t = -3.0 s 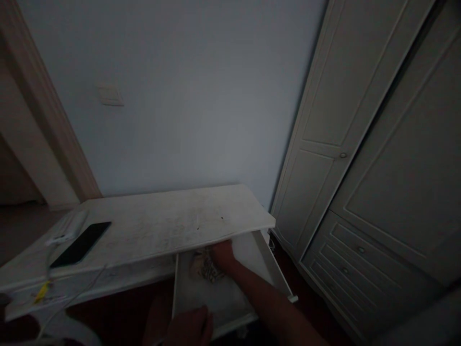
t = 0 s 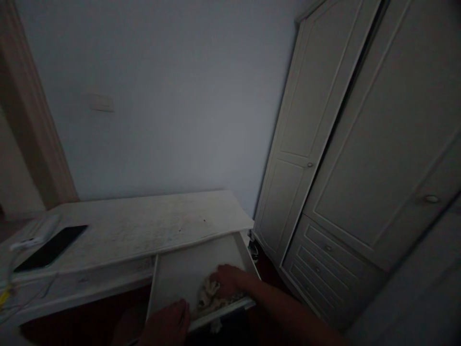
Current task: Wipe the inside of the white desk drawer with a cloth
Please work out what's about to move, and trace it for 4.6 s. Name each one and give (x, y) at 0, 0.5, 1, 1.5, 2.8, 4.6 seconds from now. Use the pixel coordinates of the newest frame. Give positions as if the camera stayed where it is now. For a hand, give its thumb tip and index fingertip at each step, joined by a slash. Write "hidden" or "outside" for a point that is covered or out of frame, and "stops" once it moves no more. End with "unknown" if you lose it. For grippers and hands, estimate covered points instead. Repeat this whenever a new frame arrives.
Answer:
beige patterned cloth: (212, 293) (191, 296) (194, 299) (208, 297) (175, 325) (204, 326)
left hand: (185, 308)/(187, 317) (183, 310)/(187, 317) (183, 309)/(184, 319) (181, 310)/(182, 320) (173, 308)/(173, 297) (162, 322)/(179, 301)
right hand: (216, 302)/(210, 286) (194, 315)/(184, 306) (201, 319)/(190, 309) (218, 308)/(207, 299) outside/(167, 317) (187, 316)/(189, 310)

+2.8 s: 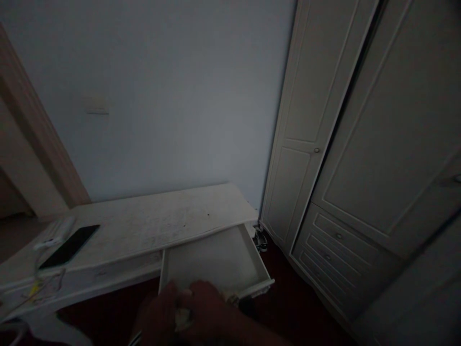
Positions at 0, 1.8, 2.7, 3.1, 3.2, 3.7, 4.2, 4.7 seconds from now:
beige patterned cloth: (184, 312) (212, 312) (222, 263) (201, 256) (187, 259) (222, 250) (185, 263) (216, 264)
left hand: (181, 297)/(182, 286) (173, 309)/(189, 290) (188, 291)/(192, 297) stops
right hand: (178, 341)/(176, 305) (196, 304)/(198, 298) (227, 268)/(216, 248) (193, 258)/(192, 246) (183, 272)/(181, 261) (222, 250)/(221, 235) (175, 274)/(175, 266) (223, 269)/(216, 250)

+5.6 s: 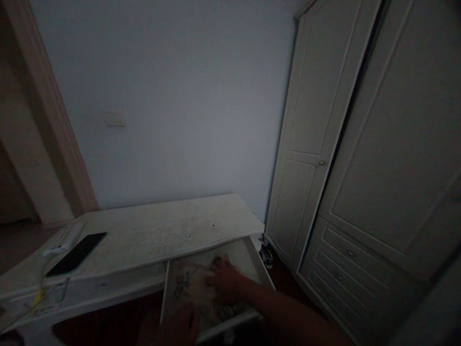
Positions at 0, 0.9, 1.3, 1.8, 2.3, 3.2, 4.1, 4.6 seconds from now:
beige patterned cloth: (202, 287) (188, 281) (201, 287) (223, 276) (215, 283) (194, 303) outside hidden
right hand: (214, 300)/(206, 281) (184, 309)/(176, 290) (228, 326)/(224, 310) (227, 343)/(231, 327) (243, 333)/(249, 320) (240, 326)/(251, 316) (241, 322)/(251, 312) (241, 323)/(251, 308)

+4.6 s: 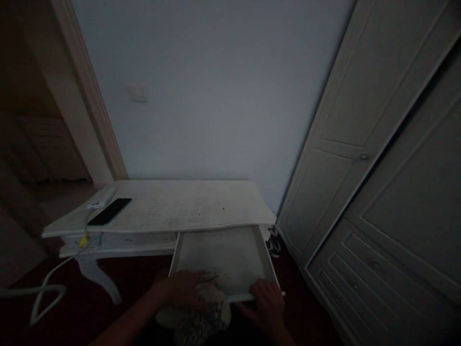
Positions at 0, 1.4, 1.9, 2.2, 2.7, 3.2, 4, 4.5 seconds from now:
beige patterned cloth: hidden (244, 264) (241, 247) (246, 251) (241, 260) (196, 270) (219, 253) (209, 268)
right hand: (239, 301)/(250, 291) (235, 303)/(249, 290) (236, 298)/(252, 296) (251, 287)/(255, 298) (244, 296)/(253, 294) (237, 302)/(252, 294) stops

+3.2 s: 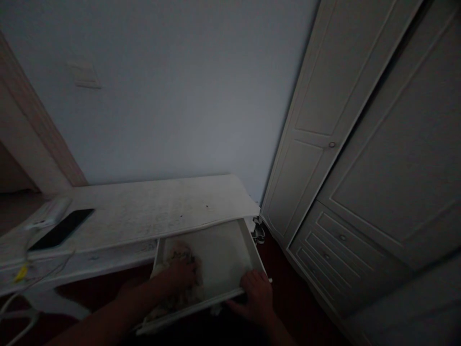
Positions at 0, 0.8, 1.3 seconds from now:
beige patterned cloth: (181, 275) (206, 252) (196, 270)
left hand: (187, 285)/(190, 289) (207, 254)/(217, 246) (186, 293)/(204, 272)

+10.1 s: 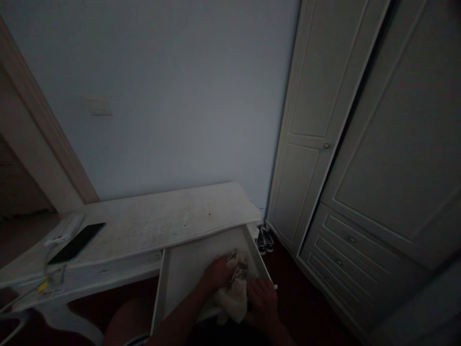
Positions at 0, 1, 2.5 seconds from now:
beige patterned cloth: (233, 284) (209, 264) (207, 263)
left hand: (234, 271)/(231, 261) (202, 246)/(202, 244) (193, 251)/(197, 242)

